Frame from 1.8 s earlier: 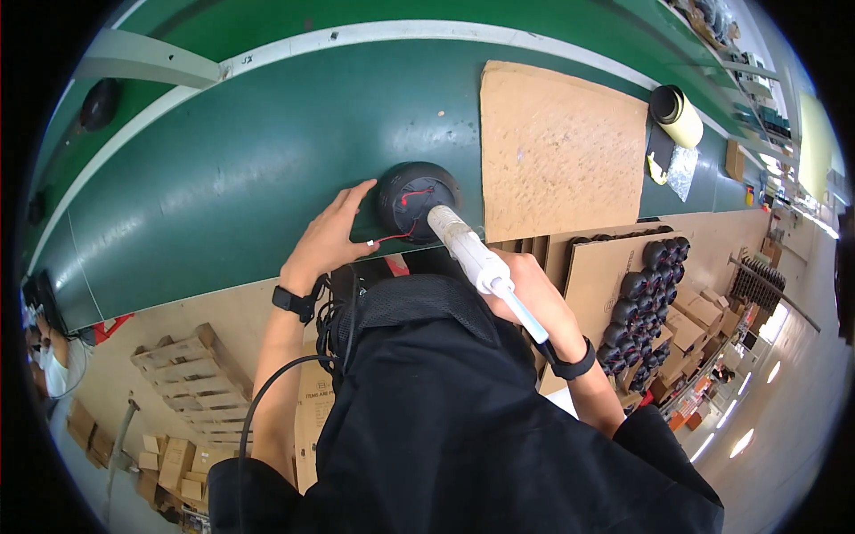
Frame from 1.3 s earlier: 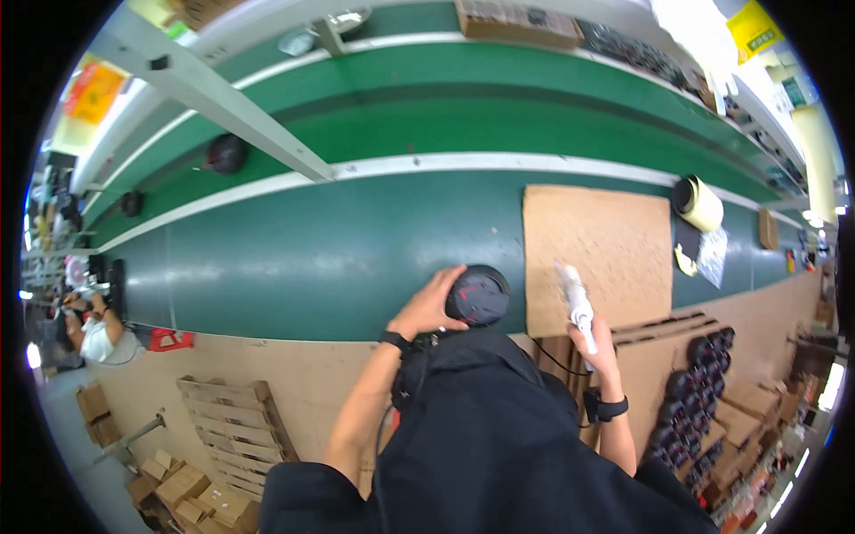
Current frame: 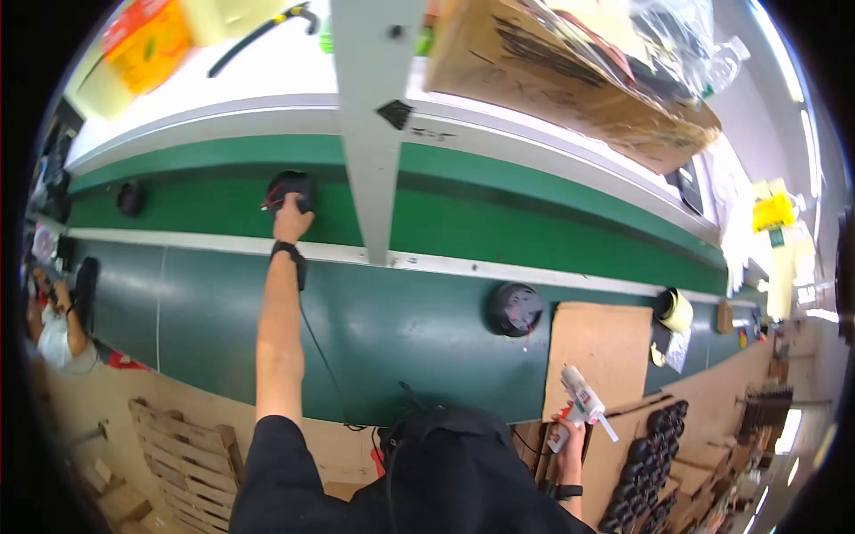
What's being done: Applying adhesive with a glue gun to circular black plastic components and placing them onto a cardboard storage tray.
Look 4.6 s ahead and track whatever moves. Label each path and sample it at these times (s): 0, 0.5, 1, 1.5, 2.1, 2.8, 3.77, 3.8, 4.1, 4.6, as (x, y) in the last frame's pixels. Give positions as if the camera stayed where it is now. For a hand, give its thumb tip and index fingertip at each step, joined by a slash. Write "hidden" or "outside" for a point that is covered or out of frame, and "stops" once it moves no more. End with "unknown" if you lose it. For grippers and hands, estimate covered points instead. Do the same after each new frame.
white hot glue gun: (584, 398) (578, 412) (540, 413) (516, 424) (497, 428) (489, 424) (499, 425) (501, 425) (507, 433) (497, 436)
round black plastic component with red wires: (290, 194) (335, 295) (467, 361) (475, 370) (477, 384) stops
left hand: (309, 211)/(298, 193) (320, 323)/(315, 311) (447, 394)/(449, 386) (455, 367)/(454, 348) (496, 364)/(490, 359) (485, 363)/(485, 357) (464, 380)/(463, 375) (465, 382)/(462, 376) (452, 409)/(446, 407) (486, 374)/(484, 370)
right hand: (562, 420)/(569, 404) (550, 430)/(559, 419) (527, 440)/(529, 424) (506, 448)/(508, 425) (499, 452)/(499, 430) (491, 450)/(494, 430) (498, 450)/(500, 431) (498, 451)/(500, 431) (505, 458)/(507, 439) (507, 459)/(503, 440)

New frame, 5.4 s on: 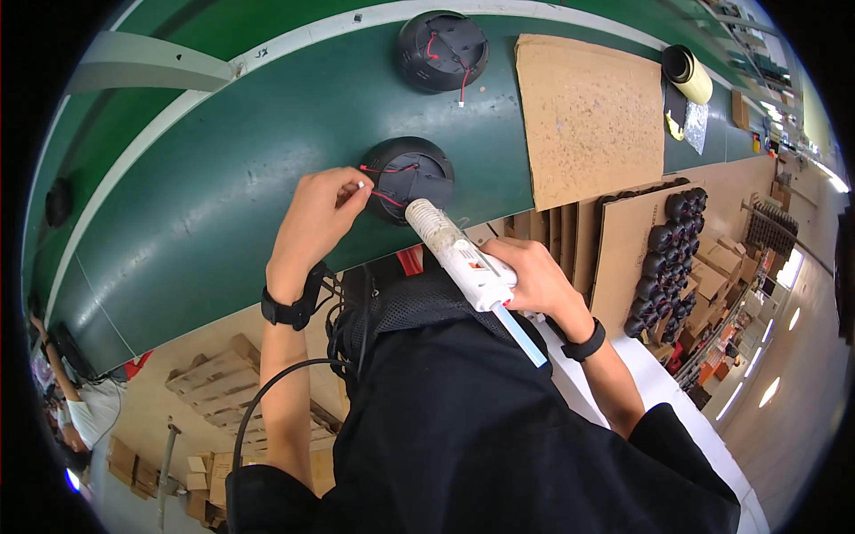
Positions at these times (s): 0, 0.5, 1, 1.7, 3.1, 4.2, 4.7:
white hot glue gun: (462, 259) (470, 256) (486, 230) (556, 118) (562, 126) stops
round black plastic component with red wires: (442, 52) (442, 52) (442, 52) (442, 52) (683, 310) (615, 337) (617, 334)
round black plastic component with red wires: (407, 179) (407, 179) (407, 179) (401, 177) (420, 163) (663, 211) (663, 211)
left hand: (367, 191)/(366, 185) (359, 213)/(357, 210) (343, 192)/(347, 186) (402, 225)/(354, 153) (384, 200)/(381, 106) (634, 197)/(651, 176) (597, 221)/(608, 215)
right hand: (482, 291)/(482, 259) (490, 292)/(484, 259) (504, 271)/(496, 250) (554, 156)/(573, 125) (590, 282)/(643, 246) (603, 330)/(606, 347) (614, 328)/(615, 352)

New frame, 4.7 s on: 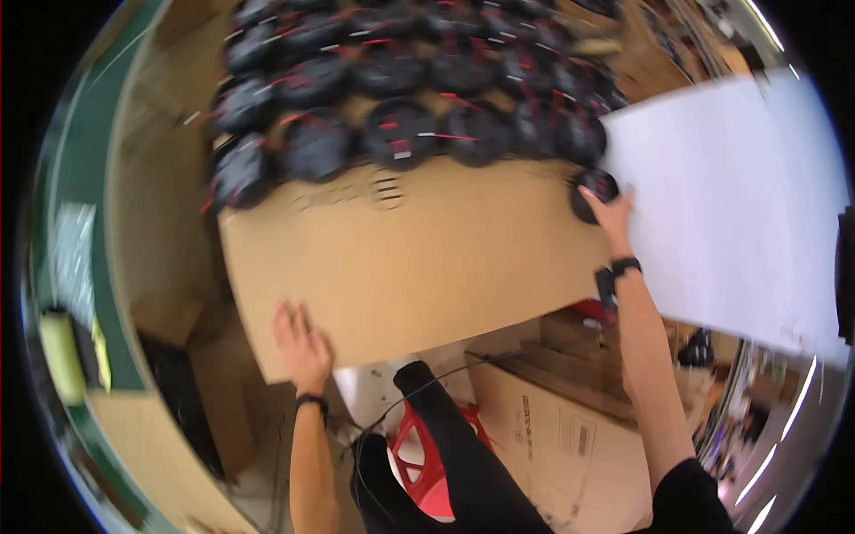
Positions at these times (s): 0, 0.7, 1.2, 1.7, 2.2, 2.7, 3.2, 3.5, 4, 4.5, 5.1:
round black plastic component with red wires: (593, 195) hidden hidden hidden (589, 259) stops
left hand: (314, 332)/(299, 305) outside outside outside outside outside outside outside outside outside outside
right hand: (580, 189)/(631, 183) (395, 370)/(402, 379) (259, 460)/(222, 438) (264, 486)/(222, 464) (256, 506)/(216, 497) (239, 525)/(215, 510) outside outside outside outside outside

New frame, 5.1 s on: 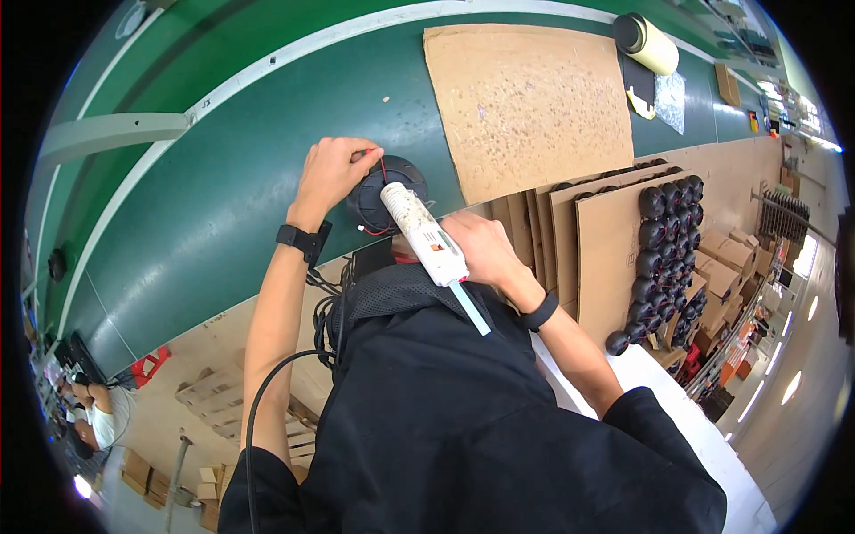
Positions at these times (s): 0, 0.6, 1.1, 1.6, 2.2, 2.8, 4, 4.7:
white hot glue gun: (426, 238) (428, 237) (433, 235) (448, 232) (445, 247) (447, 247) (495, 131) (485, 112)
round black plastic component with red wires: (386, 195) (386, 195) (386, 195) (386, 195) (386, 195) (386, 195) (366, 191) (352, 205)
left hand: (378, 152)/(371, 153) (361, 168)/(358, 165) (357, 196)/(353, 187) (364, 223)/(363, 215) (381, 177)/(376, 175) (356, 220)/(355, 214) (374, 235)/(346, 160) (336, 248)/(313, 166)
right hand: (439, 256)/(451, 238) (444, 251)/(454, 239) (448, 254)/(458, 238) (465, 261)/(474, 239) (469, 265)/(476, 244) (470, 265)/(473, 246) (502, 159)/(508, 136) (534, 240)/(534, 230)

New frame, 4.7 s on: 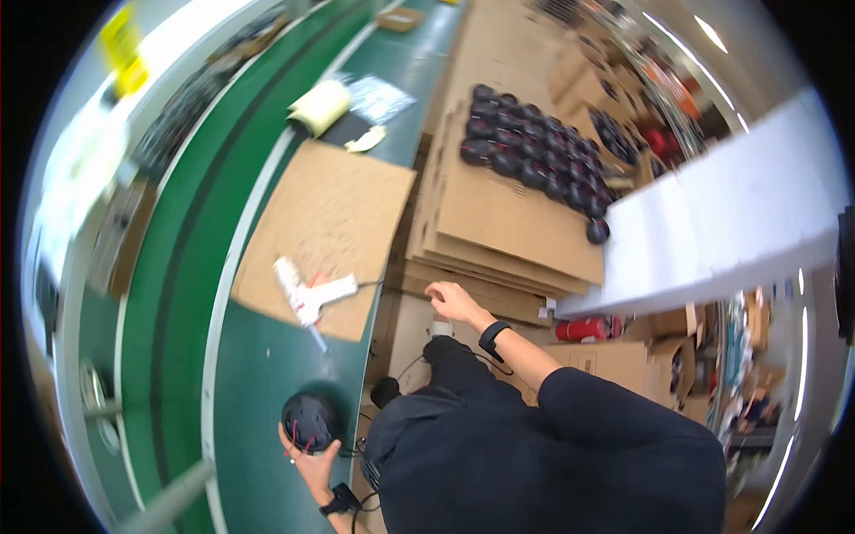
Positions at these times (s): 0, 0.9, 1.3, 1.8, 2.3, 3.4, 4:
round black plastic component with red wires: (311, 421) (571, 229) (583, 223) (583, 223) hidden hidden hidden
left hand: (340, 445)/(281, 421) (561, 247)/(553, 215) (562, 248)/(554, 224) (418, 319)/(414, 312) (354, 447)/(320, 476) (358, 427)/(320, 460) (362, 431)/(321, 464)
right hand: (433, 299)/(428, 294) (527, 391)/(522, 387) (519, 390)/(512, 389) (549, 325)/(541, 325) (443, 267)/(432, 272) (352, 218)/(359, 236) (354, 216)/(374, 242)

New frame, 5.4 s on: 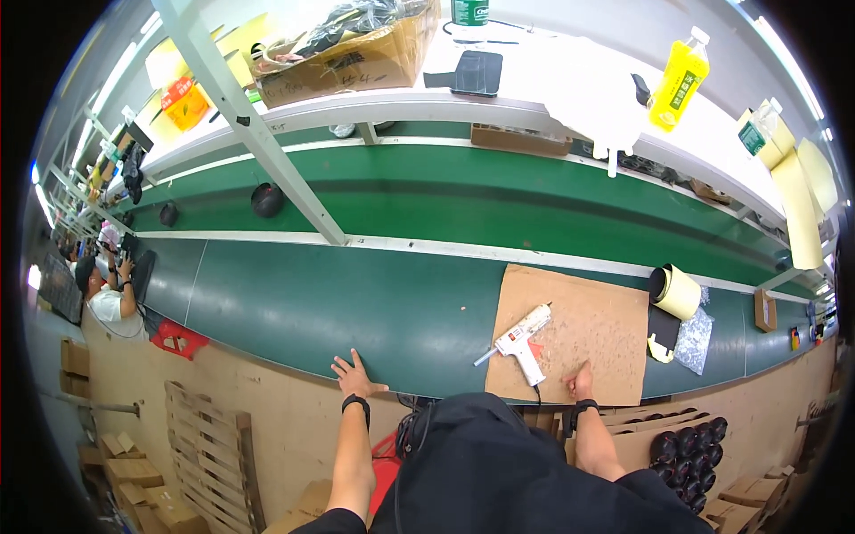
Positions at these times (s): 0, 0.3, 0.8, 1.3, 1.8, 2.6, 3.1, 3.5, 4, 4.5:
white hot glue gun: (520, 336) (520, 336) (520, 336) (541, 326) (561, 342) (558, 373) (547, 373) (548, 370) (545, 361) (499, 380)
round black plastic component with red wires: (267, 200) (267, 200) (267, 200) (267, 200) (267, 200) (297, 200) (287, 246) (349, 304) (397, 331) (432, 347)
right hand: (588, 359)/(563, 382) (582, 360)/(562, 379) (521, 373)/(535, 344) (525, 354)/(527, 344) (542, 367)/(541, 358) (551, 401)/(558, 393) (530, 400)/(538, 390) (527, 391)/(536, 380) (531, 370)/(535, 371) (495, 405)/(492, 397)

